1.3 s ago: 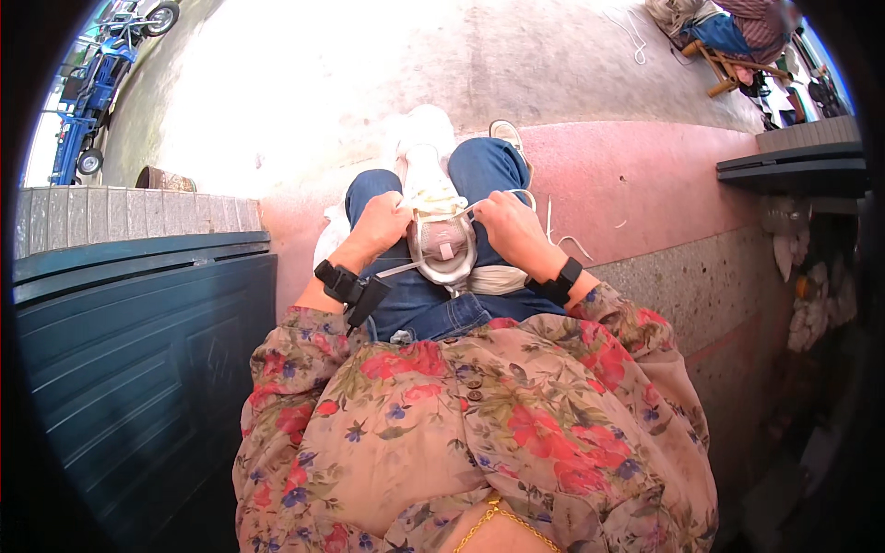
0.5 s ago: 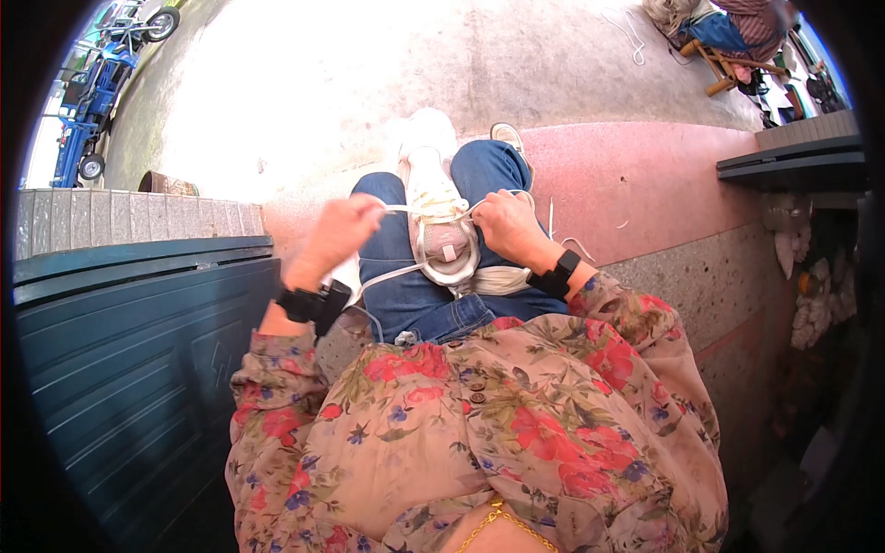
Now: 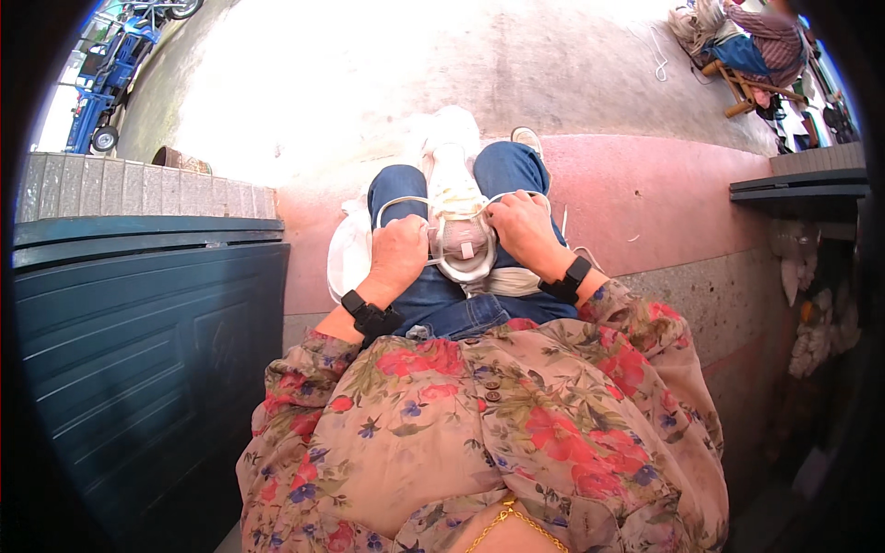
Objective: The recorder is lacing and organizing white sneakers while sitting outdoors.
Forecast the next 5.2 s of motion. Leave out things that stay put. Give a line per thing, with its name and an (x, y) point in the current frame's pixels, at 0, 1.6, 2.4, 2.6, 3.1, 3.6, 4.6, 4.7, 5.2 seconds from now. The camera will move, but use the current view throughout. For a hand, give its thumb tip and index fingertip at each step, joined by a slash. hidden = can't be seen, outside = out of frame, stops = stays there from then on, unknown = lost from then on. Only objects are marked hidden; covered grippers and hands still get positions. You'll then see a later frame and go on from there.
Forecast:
white and pink mesh sneaker upper: (348, 257) (348, 257) (348, 257) (348, 257) (348, 257) (348, 257) (324, 242) (301, 237) (277, 263)
left hand: (422, 228)/(421, 231) (445, 243)/(444, 237) (465, 234)/(469, 227) (480, 224)/(474, 223) (446, 192)/(443, 190) (404, 154)/(409, 145) (301, 235)/(298, 239) (271, 227)/(270, 231) (300, 262)/(298, 254)
right hand: (497, 220)/(497, 220) (493, 222)/(491, 213) (493, 220)/(480, 215) (492, 220)/(486, 209) (498, 227)/(494, 213) (526, 236)/(525, 228) (476, 209)/(479, 205) (424, 202)/(428, 199) (377, 163)/(369, 175)

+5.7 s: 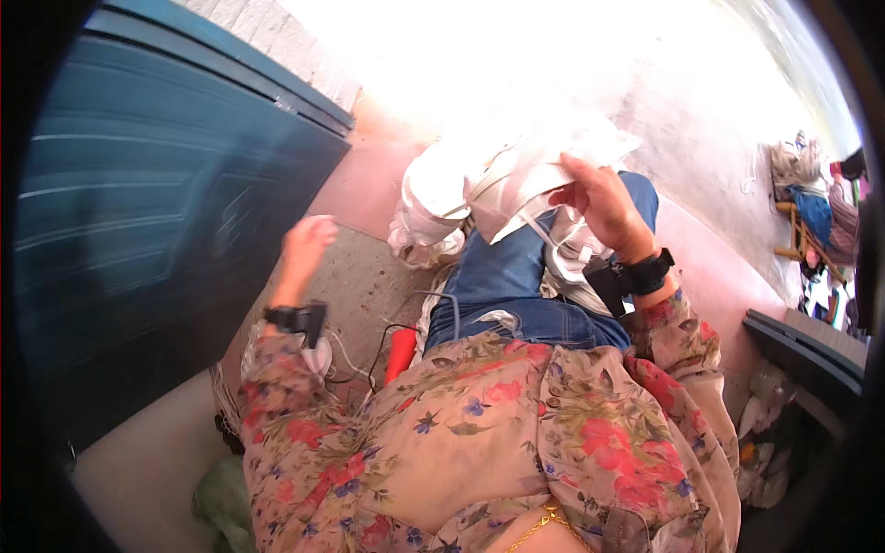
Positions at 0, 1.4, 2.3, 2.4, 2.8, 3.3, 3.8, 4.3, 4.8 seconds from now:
white sneaker upper with laces: (574, 249) (591, 253) (590, 193) (599, 179) (527, 80) (521, 91) (605, 199) hidden hidden
white and pink mesh sneaker upper: (532, 180) (627, 246) (618, 172) (630, 160) (541, 41) (497, 60) (606, 166) (601, 201) (598, 207)
left hand: (325, 225)/(330, 220) (539, 289)/(556, 270) (537, 207)/(536, 162) (539, 188)/(538, 146) (453, 146)/(433, 97) (476, 158)/(448, 117) (553, 243)/(561, 199) (551, 275)/(573, 242) (568, 220)/(555, 206)
right hand: (570, 157)/(549, 166) (593, 249)/(564, 251) (599, 184)/(588, 185) (612, 155)/(599, 155) (568, 26)/(555, 36) (547, 24)/(540, 41) (622, 196)/(606, 192) (594, 225)/(605, 217) (599, 232)/(609, 220)

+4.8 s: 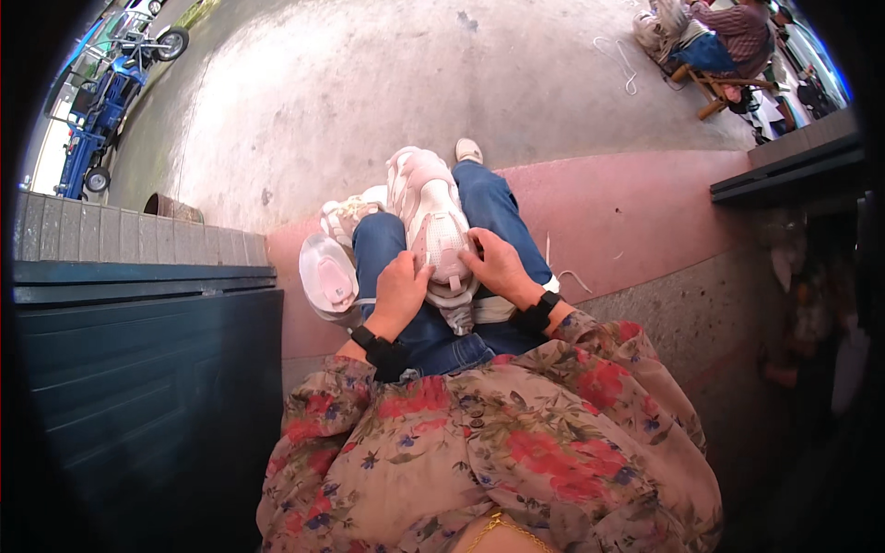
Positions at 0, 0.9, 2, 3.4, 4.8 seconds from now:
long flat white shoelace: hidden hidden (520, 300) (515, 242) (446, 213)
left hand: (429, 267)/(414, 262) (429, 269)/(421, 261) (509, 308)/(497, 303) (450, 251)/(450, 261) (440, 219)/(432, 216)
right hand: (466, 256)/(472, 238) (621, 319)/(624, 322) (532, 304)/(522, 293) (443, 236)/(434, 253) (457, 213)/(459, 215)

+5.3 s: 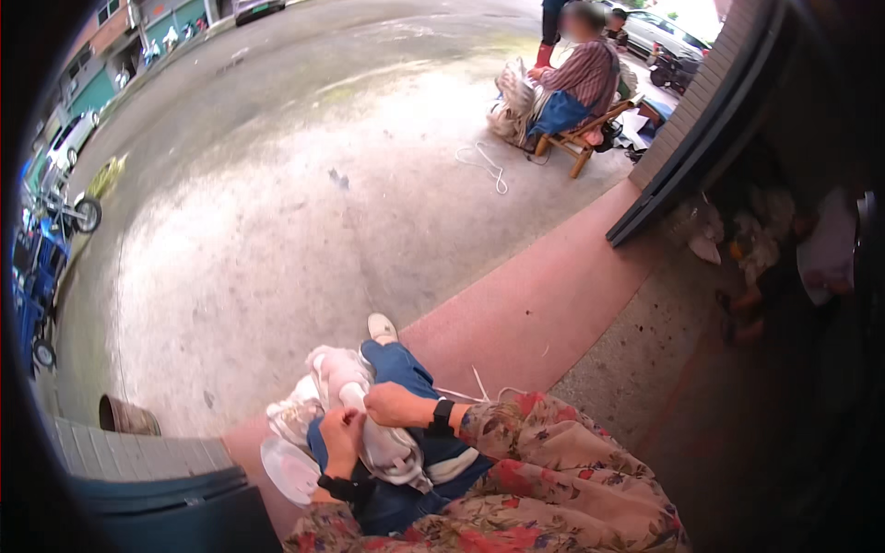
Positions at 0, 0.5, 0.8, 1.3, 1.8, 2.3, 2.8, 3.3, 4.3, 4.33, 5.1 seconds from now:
long flat white shoelace: (361, 412) (358, 413) (359, 413) (364, 408) (364, 407) (364, 403) (354, 415) (315, 458) (370, 404) (369, 404) (367, 417)
left hand: (363, 415)/(355, 414) (360, 416)/(352, 414) (357, 419)/(346, 414) (364, 414)/(354, 410) (363, 414)/(356, 410) (362, 413)/(359, 409) (219, 443)/(220, 443) unknown
right hand: (372, 411)/(377, 410) (367, 416)/(370, 415) (365, 410)/(369, 412) (371, 410)/(372, 407) (369, 405)/(369, 402) (372, 409)/(366, 392) (431, 398)/(431, 394) (614, 263)/(605, 247) (388, 402)/(392, 403) (387, 401)/(391, 403) (380, 417)/(384, 406)

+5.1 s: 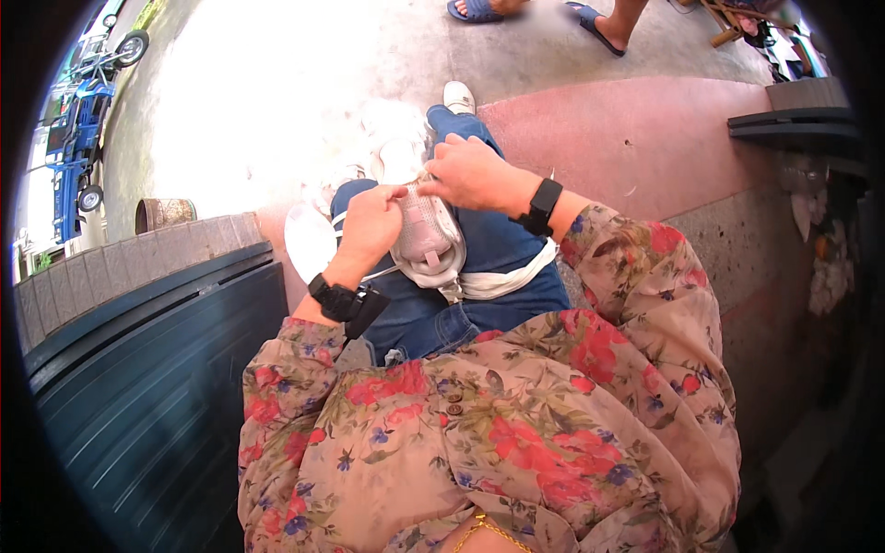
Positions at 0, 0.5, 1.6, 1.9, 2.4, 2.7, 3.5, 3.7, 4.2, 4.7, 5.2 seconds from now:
white and pink mesh sneaker upper: (425, 228) (433, 229) (422, 224) (420, 226) (420, 226) (417, 223) (420, 229) (418, 229) (400, 228) stops
long flat white shoelace: (413, 188) (422, 177) (394, 179) (395, 168) (404, 190) (395, 188) (420, 183) (424, 173) (395, 165) (390, 172) (385, 190)
left hand: (390, 202)/(403, 194) (428, 192)/(413, 198) (382, 186)/(381, 190) (390, 181)/(388, 175) (400, 201)/(390, 191) (390, 204)/(397, 196) (411, 221)/(415, 205) (425, 193)/(420, 192) (374, 168)/(377, 164) (384, 189)/(387, 178) (350, 182)/(356, 174)
right hand: (429, 191)/(439, 178) (440, 187)/(440, 181) (403, 170)/(414, 167) (400, 167)/(412, 165) (411, 193)/(423, 202) (410, 198)/(414, 202) (459, 233)/(466, 233) (448, 173)/(451, 185) (411, 157)/(409, 160) (392, 172)/(391, 166) (391, 89)/(382, 103)

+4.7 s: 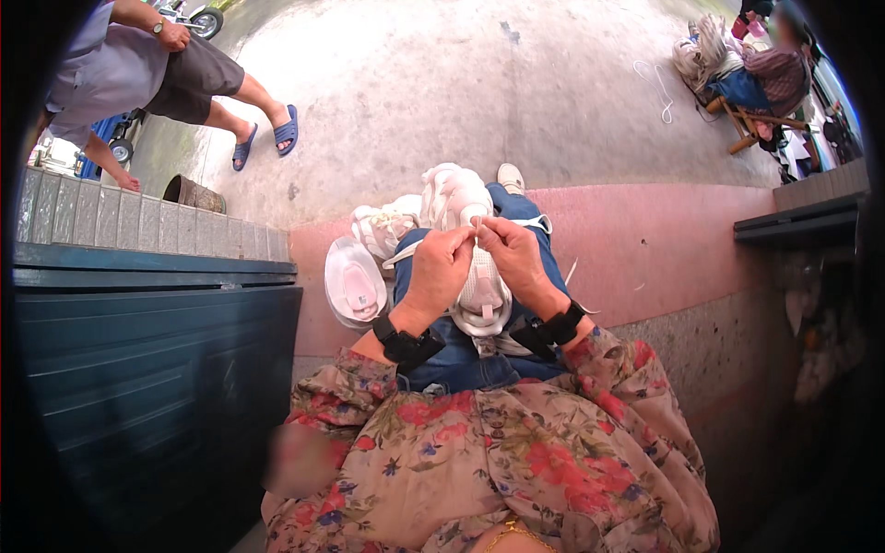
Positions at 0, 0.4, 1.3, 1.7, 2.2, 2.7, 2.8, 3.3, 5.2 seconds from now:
long flat white shoelace: (476, 228) (481, 241) (599, 187) (570, 235) (512, 253) (477, 242) (477, 240) (485, 240) outside
left hand: (470, 241)/(473, 233) (447, 227)/(451, 222) (488, 231)/(491, 224) (497, 230)/(502, 226) (510, 235)/(515, 224) (449, 226)/(432, 244) (455, 232)/(439, 250) (449, 225)/(446, 228) (528, 217)/(530, 183)
right hand: (479, 229)/(474, 223) (516, 164)/(506, 173) unknown

